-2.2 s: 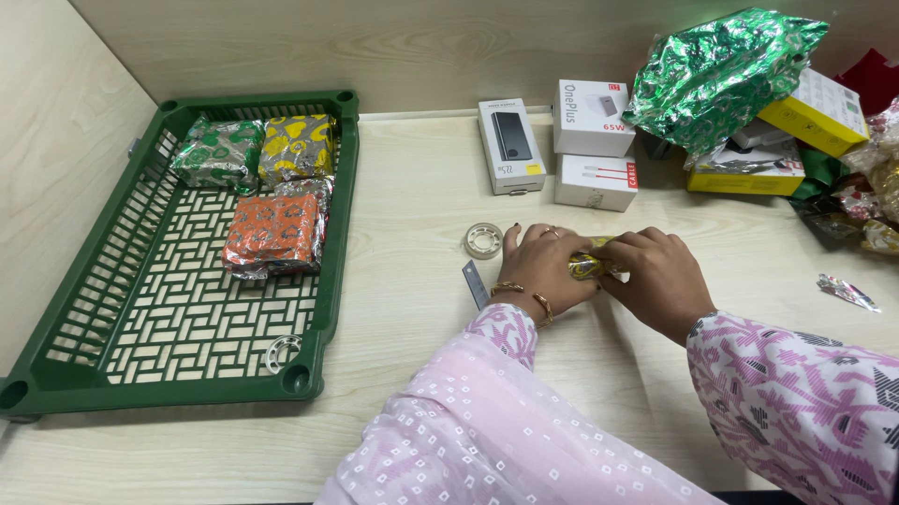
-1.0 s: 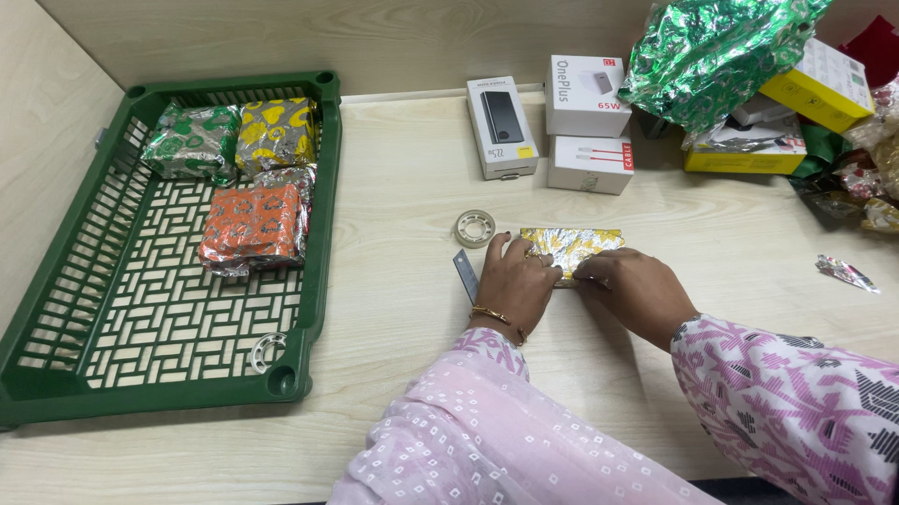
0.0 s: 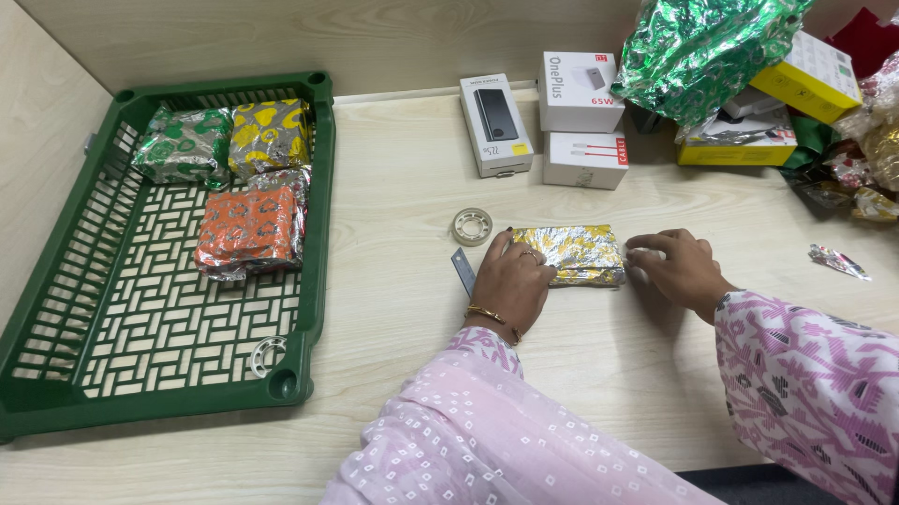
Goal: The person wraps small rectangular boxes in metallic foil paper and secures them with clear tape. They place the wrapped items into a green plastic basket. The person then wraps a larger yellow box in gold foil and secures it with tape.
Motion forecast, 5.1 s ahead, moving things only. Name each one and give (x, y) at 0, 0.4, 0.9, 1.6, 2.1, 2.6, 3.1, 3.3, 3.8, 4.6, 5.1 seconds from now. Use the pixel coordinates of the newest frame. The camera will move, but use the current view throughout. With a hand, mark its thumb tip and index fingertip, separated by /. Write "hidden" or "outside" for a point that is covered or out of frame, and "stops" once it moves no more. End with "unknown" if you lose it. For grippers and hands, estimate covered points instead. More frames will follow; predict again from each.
small box wrapped in yellow and silver foil: (567, 255) (564, 258) (567, 260) (577, 270) (557, 241) (557, 237) (561, 234) stops
left hand: (544, 275)/(547, 281) (539, 275)/(544, 284) (539, 275)/(544, 281) (540, 288)/(546, 288) (548, 278)/(543, 269) (566, 283)/(556, 266) (562, 283)/(567, 268) (563, 283)/(570, 264) (566, 284)/(568, 272) (571, 288)/(569, 277) (566, 277)/(571, 269)
right hand: (632, 257)/(635, 253) (631, 247)/(625, 254) (652, 236)/(641, 241) (666, 228)/(664, 233) (697, 205)/(692, 211) (615, 207)/(605, 218) (584, 247)/(590, 252) (594, 236)/(592, 248) (616, 237)/(613, 246) (578, 246)/(582, 254) (591, 250)/(595, 261)

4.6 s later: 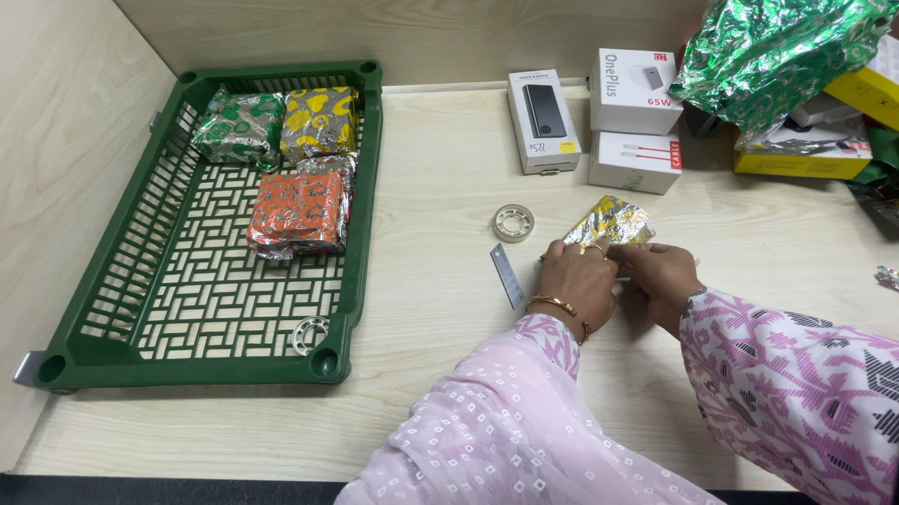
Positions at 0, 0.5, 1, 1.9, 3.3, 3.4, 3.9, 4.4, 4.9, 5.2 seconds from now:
small box wrapped in yellow and silver foil: (604, 234) (603, 235) (603, 239) (606, 238) (628, 214) (613, 199) (625, 204) (631, 209) (635, 197) (632, 218)
left hand: (605, 292)/(604, 281) (601, 281)/(607, 272) (597, 280)/(605, 265) (603, 277)/(607, 252) (617, 230)/(601, 217) (614, 221)/(593, 212) (609, 227)/(610, 197) (629, 226)/(617, 205) (637, 218)/(621, 200) (628, 214)/(622, 210)
right hand: (615, 249)/(618, 257) (629, 254)/(632, 266) (631, 269)/(631, 281) (634, 264)/(624, 275) (642, 205)/(631, 212) (644, 203)/(633, 210) (640, 195)/(628, 212) (643, 199)/(635, 211) (642, 194)/(656, 207) (636, 198)/(635, 221)

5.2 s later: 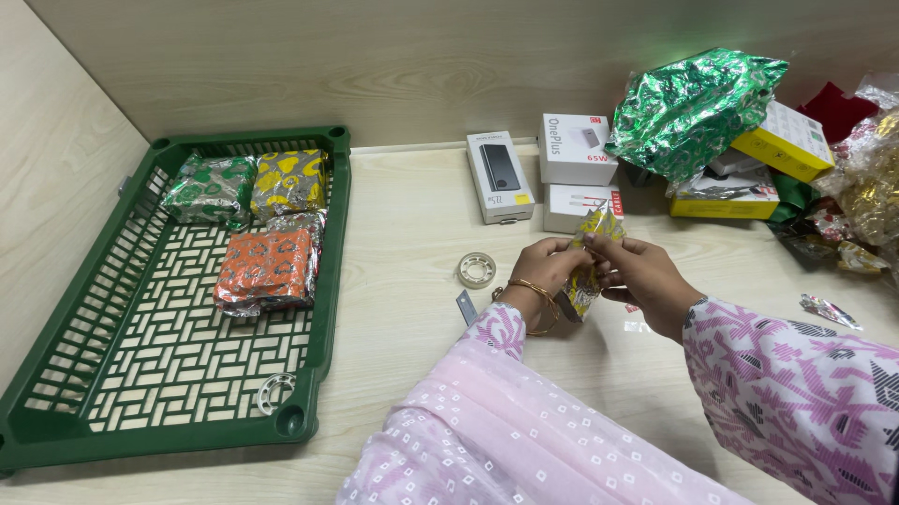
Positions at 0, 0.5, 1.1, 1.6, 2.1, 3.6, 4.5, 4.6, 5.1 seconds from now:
small box wrapped in yellow and silver foil: (591, 257) (578, 261) (566, 260) (553, 267) (562, 278) (609, 275) (607, 299) (606, 304) (601, 310)
piece of clear tape with a red fleck: (631, 307) hidden hidden hidden (634, 297) (651, 205) (646, 211) (648, 216) (641, 227)
left hand: (587, 253)/(583, 250) (583, 262)/(568, 258) (543, 252)/(546, 255) (539, 265)/(529, 267) (563, 291)/(550, 270) (596, 247)/(592, 255) (594, 264)/(596, 257) (595, 264)/(601, 260) (593, 269)/(595, 269)
right hand: (593, 238)/(594, 260) (595, 250)/(580, 255) (599, 254)/(603, 268) (620, 284)/(607, 290) (655, 308)/(655, 287) (639, 260)/(662, 205) (635, 263)/(653, 212) (636, 262)/(654, 215) (638, 285)/(653, 226)

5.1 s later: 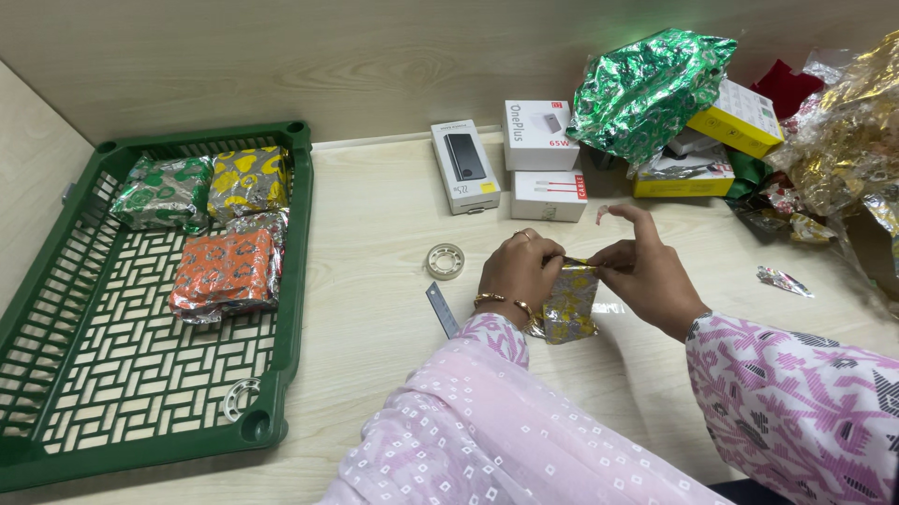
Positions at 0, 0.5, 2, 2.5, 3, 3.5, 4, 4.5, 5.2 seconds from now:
small box wrapped in yellow and silver foil: (567, 299) (572, 308) (574, 315) (575, 317) (576, 325) (572, 329) (570, 327) (580, 309) (561, 256)
piece of clear tape with a red fleck: (601, 215) (590, 241) hidden hidden hidden hidden hidden hidden hidden
left hand: (558, 258)/(560, 259) (554, 276)/(562, 273) (563, 279)/(577, 276) (564, 283)/(578, 277) (564, 283)/(571, 281) (565, 283)/(571, 285) (565, 282)/(572, 281) (557, 266)/(565, 263) (522, 256)/(522, 246)
right hand: (602, 272)/(613, 213) (597, 270)/(599, 240) (587, 273)/(592, 256) (588, 279)/(580, 257) (589, 289)/(581, 280) (584, 291)/(577, 279) (588, 287)/(583, 283) (583, 275)/(584, 242) (587, 271)/(625, 249)

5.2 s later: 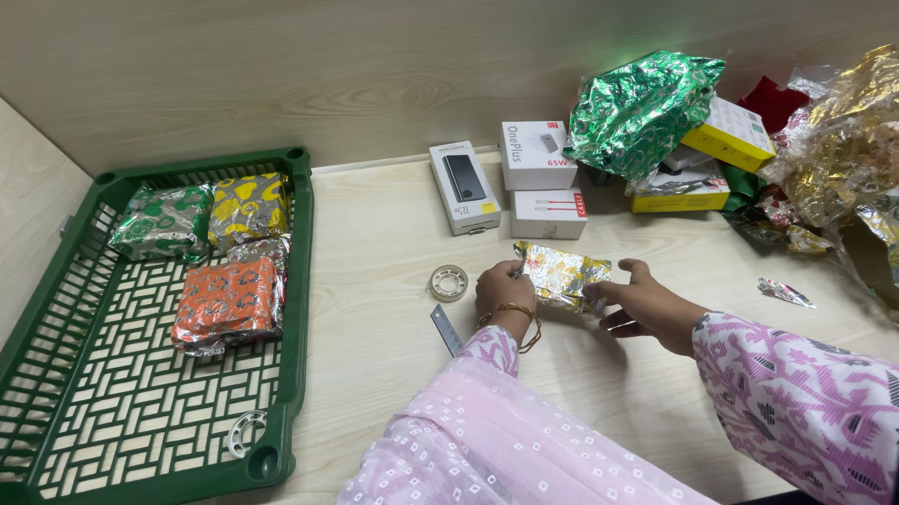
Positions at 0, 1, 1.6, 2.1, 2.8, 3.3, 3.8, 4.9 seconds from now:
small box wrapped in yellow and silver foil: (562, 276) (568, 288) (567, 295) (578, 264) (560, 303) stops
left hand: (523, 277)/(523, 266) (569, 281)/(559, 268) (559, 272)/(552, 277) (568, 257)/(561, 251) (549, 321)/(548, 315) (546, 323)/(533, 300) (536, 319)/(534, 304) (480, 293)/(465, 270)
right hand: (589, 291)/(626, 267) (595, 274)/(600, 237) (598, 278)/(596, 286) (607, 269)/(603, 260) (596, 313)/(587, 300) (599, 315)/(588, 309) (608, 311)/(612, 306) (616, 299)/(609, 303)

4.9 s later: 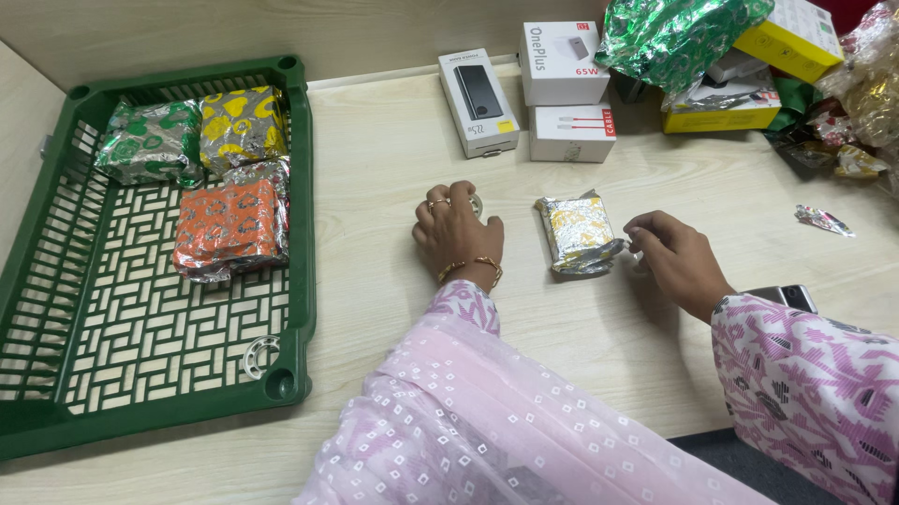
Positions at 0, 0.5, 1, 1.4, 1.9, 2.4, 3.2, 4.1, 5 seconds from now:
roll of clear tape: (466, 206) (551, 191) (597, 173) (596, 188) (597, 217) (570, 215) stops
metal cutter blade: (452, 257) (452, 257) (452, 257) (452, 257) (452, 257) (480, 281) hidden (535, 241) (510, 224)
left hand: (493, 225)/(476, 200) (546, 221)/(550, 205) (555, 159)/(549, 154) (558, 176)/(556, 181) (538, 207)/(536, 212) (510, 216)/(527, 216) (520, 224)/(525, 221) (500, 224)/(498, 222) (502, 226)/(502, 229)
right hand: (638, 231)/(628, 236) (588, 242)/(576, 191) (614, 202)/(607, 182) (624, 210)/(606, 191) (592, 228)/(604, 228) (483, 292)/(500, 282) (475, 289)/(501, 264) (531, 273)/(542, 258) (522, 252)/(526, 235)

